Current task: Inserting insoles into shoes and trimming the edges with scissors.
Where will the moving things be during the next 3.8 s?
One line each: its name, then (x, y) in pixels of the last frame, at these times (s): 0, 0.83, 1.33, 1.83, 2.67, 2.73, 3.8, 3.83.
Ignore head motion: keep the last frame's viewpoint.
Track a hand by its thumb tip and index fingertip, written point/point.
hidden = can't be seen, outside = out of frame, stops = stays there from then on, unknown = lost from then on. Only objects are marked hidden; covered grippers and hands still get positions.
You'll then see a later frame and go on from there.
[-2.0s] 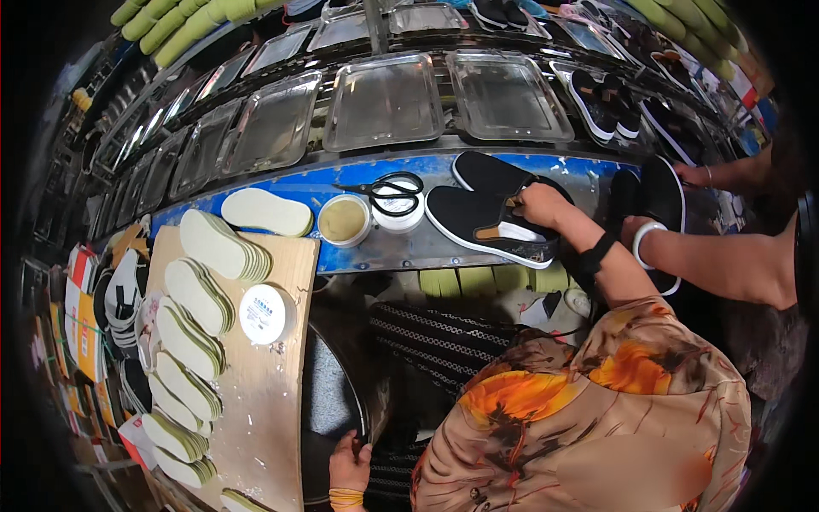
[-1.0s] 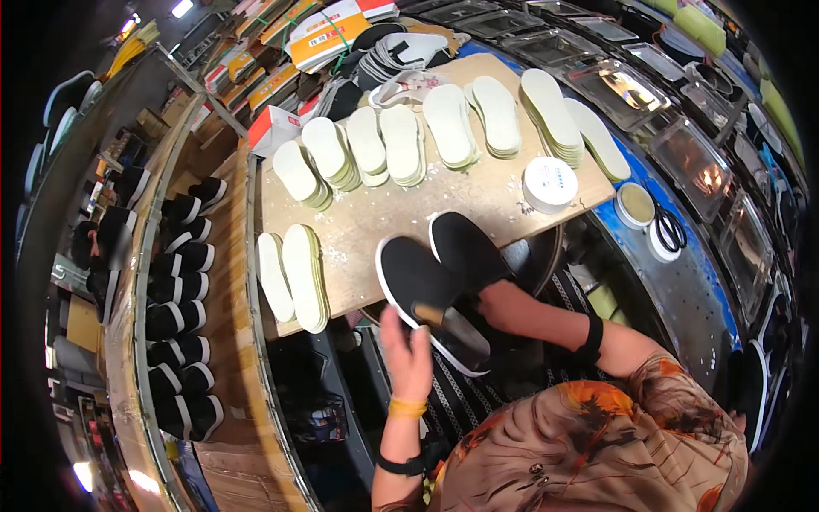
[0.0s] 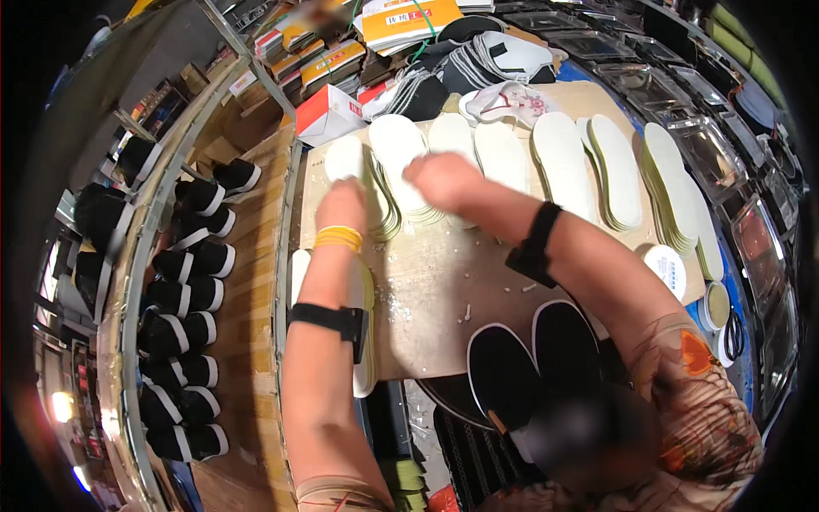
pair of black slip-on shoes: (535, 365) (535, 365) (535, 365) (531, 355) (525, 352) (527, 351) (520, 385) (504, 399)
white and green insole: (346, 169) (570, 494) (547, 447) (530, 410) (511, 399) (512, 397) hidden hidden
white and green insole: (399, 160) (620, 489) (588, 401) (569, 383) hidden hidden (552, 438) (531, 464)
left hand: (361, 189)/(353, 190) outside (533, 479)/(540, 455) (533, 428)/(529, 419) (522, 420)/(520, 416) (521, 424)/(518, 417) (511, 436)/(505, 391) (483, 463)/(472, 417)
right hand: (416, 177)/(418, 179) outside (605, 421)/(599, 415) (586, 417)/(579, 413) (579, 415)/(562, 391) (579, 416)/(561, 392) (645, 428)/(640, 397) (646, 426)/(640, 396)

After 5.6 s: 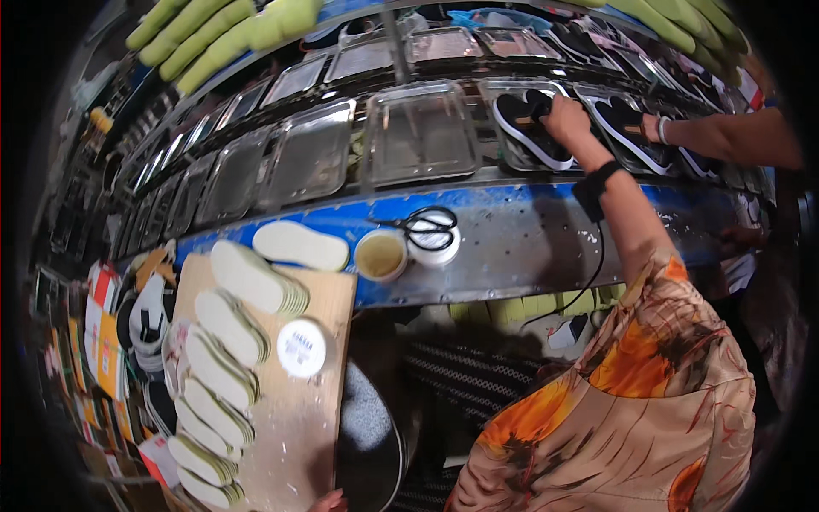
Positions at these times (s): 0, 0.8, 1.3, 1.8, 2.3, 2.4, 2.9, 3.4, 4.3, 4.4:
pair of black slip-on shoes: (535, 125) (363, 280) (339, 478) (346, 479) (346, 479) (346, 479) (346, 479) (346, 479) (348, 460) (342, 444)
white and green insole: hidden hidden outside outside outside outside outside outside (362, 508) (384, 495)
white and green insole: hidden hidden outside outside outside outside (326, 428) (401, 502) (363, 444) (359, 427)
left hand: (348, 511)/(340, 496) (405, 477)/(386, 464) (370, 507)/(343, 511) outside outside outside outside outside (396, 475)/(399, 478) (370, 448)/(379, 456)
right hand: (540, 123)/(552, 114) (415, 88)/(404, 96) (380, 483)/(368, 467) outside outside outside (301, 335)/(289, 337) (473, 493)/(453, 510) (407, 439)/(404, 433) (402, 439)/(400, 432)

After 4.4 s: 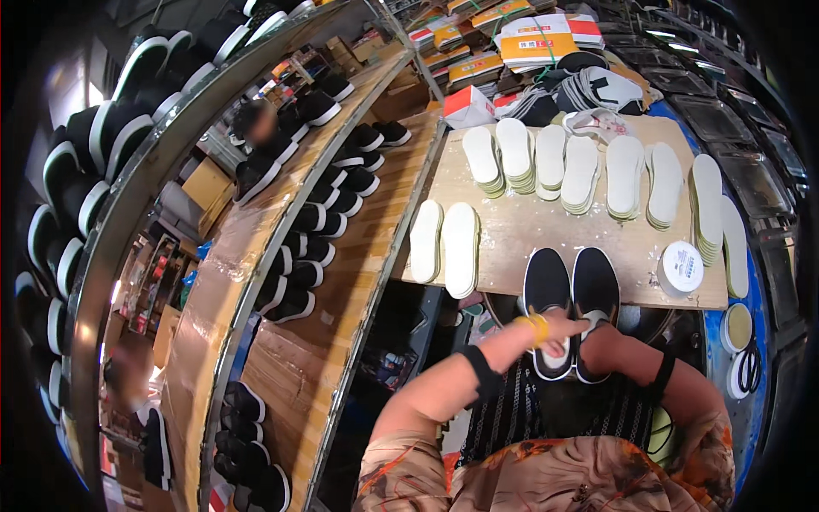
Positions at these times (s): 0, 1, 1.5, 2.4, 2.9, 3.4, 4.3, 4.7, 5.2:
pair of black slip-on shoes: (572, 307) (149, 421) hidden hidden hidden hidden hidden hidden hidden
pair of black slip-on shoes: hidden hidden hidden hidden (745, 330) (565, 317) (577, 311) stops
white and green insole: hidden hidden hidden hidden hidden (617, 176) (611, 164) (549, 159) (558, 379)
white and green insole: hidden hidden hidden hidden hidden (654, 185) (652, 175) (699, 171) (622, 366)
left hand: (576, 335)/(559, 343) (142, 393)/(134, 388) (501, 383)/(512, 355) (560, 368)/(546, 354) (572, 361)/(574, 341) (526, 399)/(523, 345) (604, 215)/(605, 206) (492, 171)/(494, 172) (502, 424)/(508, 401)
right hand: (582, 364)/(585, 362) (507, 396)/(500, 388) (560, 385)/(562, 380) unknown

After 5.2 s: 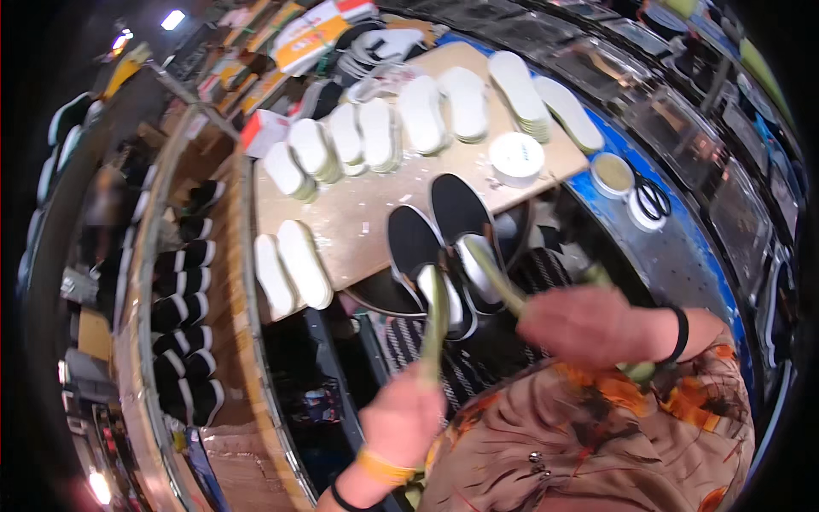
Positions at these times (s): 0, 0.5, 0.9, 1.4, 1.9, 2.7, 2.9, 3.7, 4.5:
pair of black slip-on shoes: (444, 253) (444, 253) (444, 235) (452, 236) (457, 241) (232, 213) hidden hidden hidden
pair of black slip-on shoes: hidden hidden hidden hidden hidden hidden hidden (727, 191) (702, 160)
white and green insole: (436, 320) (443, 291) (451, 297) (444, 267) hidden hidden hidden hidden hidden
white and green insole: (496, 275) (488, 251) (484, 217) (490, 232) (485, 244) hidden hidden hidden hidden
left hand: (426, 387)/(419, 363) (446, 311)/(446, 303) (448, 321)/(446, 304) (493, 307)/(483, 303) (476, 264)/(453, 272) (218, 211)/(217, 219) (219, 175)/(215, 170) (478, 305)/(460, 299) (464, 293)/(459, 282)
right hand: (559, 331)/(540, 317) (525, 298)/(508, 291) (511, 269)/(492, 263) (507, 289)/(506, 279) (501, 285)/(503, 281) (501, 265)/(494, 256) (488, 273)/(484, 266) (721, 201)/(722, 195) (745, 166)/(742, 153)

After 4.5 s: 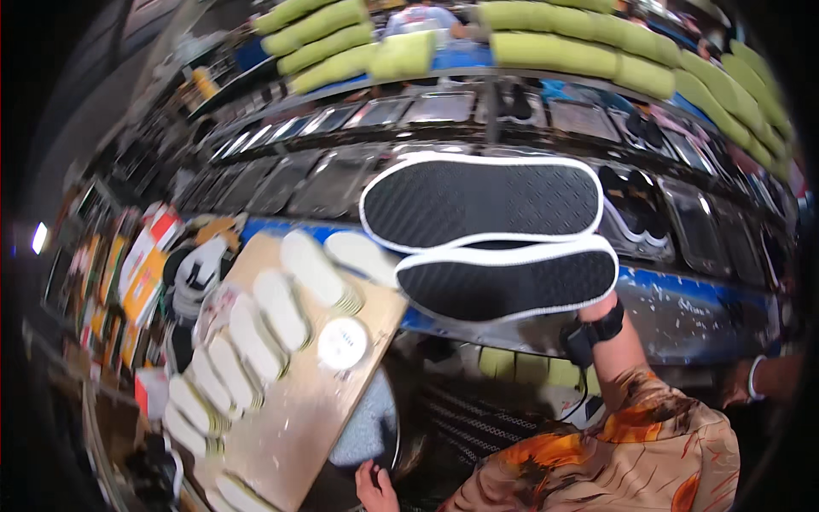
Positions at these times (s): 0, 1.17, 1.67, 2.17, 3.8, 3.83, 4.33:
pair of black slip-on shoes: (493, 239) (343, 465) stops
white and green insole: (314, 266) (314, 266) (308, 260) (246, 321) outside outside (355, 503)
white and green insole: (362, 256) (372, 250) (348, 268) (327, 285) (387, 477) (385, 478) (380, 457)
left hand: (381, 472)/(372, 465) (328, 356)/(321, 349) (363, 286)/(350, 280) (289, 369)/(271, 349) outside outside outside/(392, 497)
right hand: (543, 196)/(533, 182) (407, 280)/(398, 270) unknown

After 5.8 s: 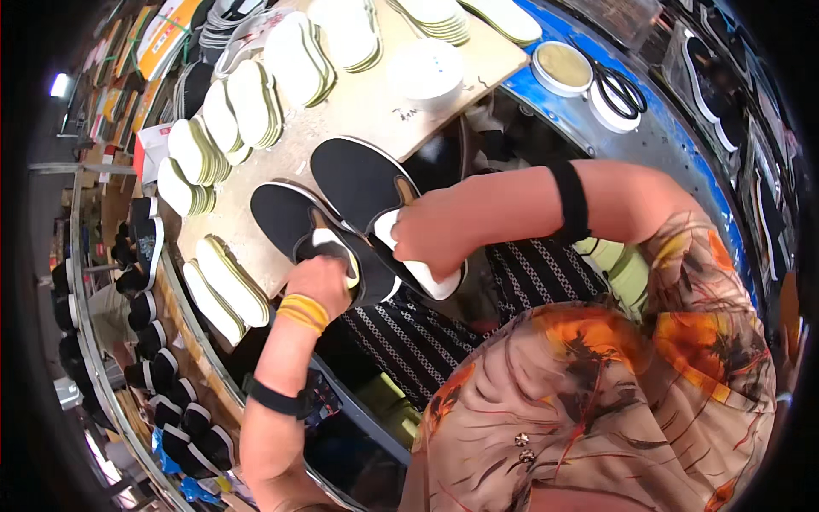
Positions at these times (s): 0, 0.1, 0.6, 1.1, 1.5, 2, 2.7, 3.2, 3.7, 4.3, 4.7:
pair of black slip-on shoes: (356, 220) (357, 218) (356, 223) (349, 232) (345, 224) (342, 217) (211, 277) (144, 324) hidden hidden hidden
pair of black slip-on shoes: hidden hidden hidden hidden hidden hidden hidden hidden hidden (673, 36) (692, 26)
white and green insole: (333, 250) (321, 242) (337, 267) (367, 294) (355, 258) (336, 239) hidden hidden hidden hidden hidden
white and green insole: (412, 253) (412, 252) (410, 247) (408, 242) (391, 218) (399, 231) (243, 286) hidden hidden hidden hidden
left hand: (344, 284)/(341, 280) (345, 276)/(344, 275) (361, 264)/(356, 247) (368, 237)/(356, 251) (354, 218)/(355, 235) (369, 216)/(362, 218) (211, 280)/(211, 285) (119, 319)/(118, 325) (251, 249)/(247, 226) (399, 264)/(393, 264) (387, 259)/(383, 259)
right hand: (447, 273)/(430, 254) (433, 269)/(402, 252) (399, 252)/(383, 238) (404, 231)/(398, 210) (400, 203)/(396, 177) (418, 232)/(401, 189) (439, 225)/(419, 200) (389, 254)/(373, 236) (394, 286)/(386, 266) (661, 45)/(673, 37) unknown

